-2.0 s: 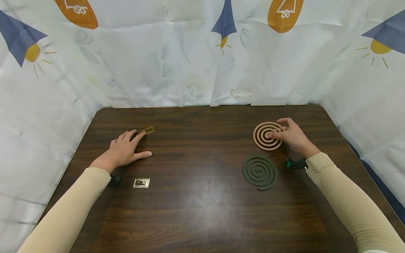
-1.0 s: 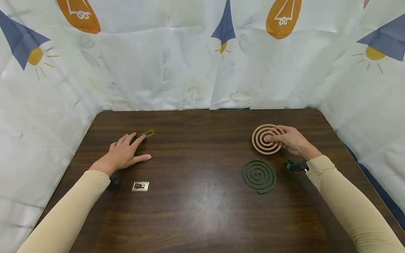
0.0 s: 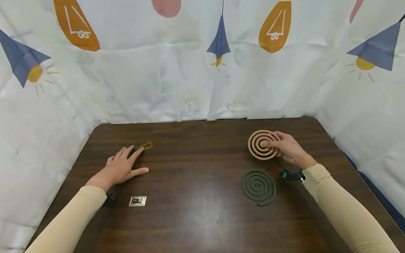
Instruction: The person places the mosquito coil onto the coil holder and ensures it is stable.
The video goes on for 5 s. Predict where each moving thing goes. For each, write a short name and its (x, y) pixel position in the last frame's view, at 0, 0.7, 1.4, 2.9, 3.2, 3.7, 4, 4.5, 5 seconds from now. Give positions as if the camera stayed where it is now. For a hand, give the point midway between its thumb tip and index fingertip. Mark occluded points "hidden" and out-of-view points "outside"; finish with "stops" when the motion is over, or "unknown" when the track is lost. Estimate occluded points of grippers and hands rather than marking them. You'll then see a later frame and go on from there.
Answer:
tan mosquito coil: (263, 144) (258, 142) (251, 139) (228, 136) (223, 135) (212, 135) (209, 135) (202, 135) (197, 135)
right hand: (260, 140) (255, 137) (246, 135) (224, 132) (217, 130) (207, 130) (203, 130) (197, 130) (191, 131)

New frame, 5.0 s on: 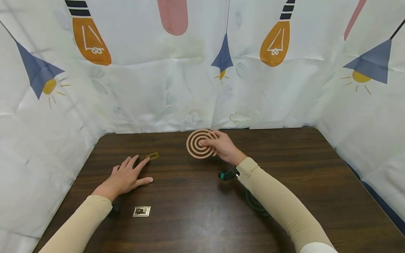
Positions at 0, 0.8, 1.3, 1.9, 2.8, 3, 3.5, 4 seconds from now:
tan mosquito coil: (201, 143) (194, 144) (189, 147) (181, 148) (172, 150) (171, 150) (167, 151) (163, 150)
right hand: (196, 139) (189, 141) (183, 142) (176, 143) (167, 146) (165, 146) (160, 146) (157, 146)

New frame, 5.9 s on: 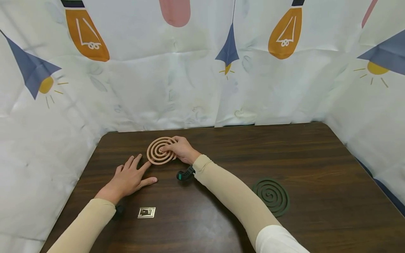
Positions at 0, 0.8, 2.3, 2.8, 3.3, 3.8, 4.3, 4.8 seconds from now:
right hand: (155, 147) (154, 147) (155, 149) (156, 149) (156, 151) (161, 150) (167, 148) (175, 146)

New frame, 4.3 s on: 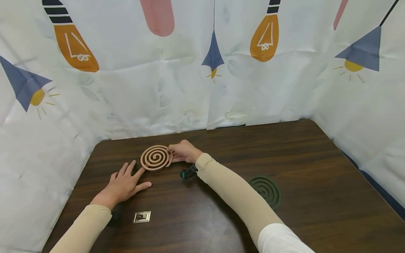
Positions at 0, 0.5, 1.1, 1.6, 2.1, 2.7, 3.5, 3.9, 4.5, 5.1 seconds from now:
left hand: (140, 176) (140, 177) (140, 178) (138, 177) (134, 181) (135, 188) (134, 203) (131, 212) (131, 223) (131, 227)
right hand: (160, 152) (167, 150) (183, 145) (198, 141) (210, 143) (221, 151) (239, 161) (250, 164) (257, 169) (258, 173)

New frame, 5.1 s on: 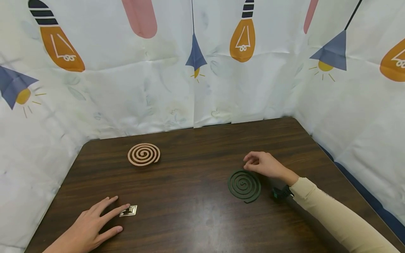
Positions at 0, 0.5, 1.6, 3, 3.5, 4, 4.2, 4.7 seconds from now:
shiny metal coil holder: (128, 211) (128, 211) (128, 210) (135, 198) (137, 196) stops
left hand: (117, 220) (117, 221) (118, 221) (127, 210) stops
right hand: (239, 167) (240, 172) (240, 176) (241, 176) (240, 173) stops

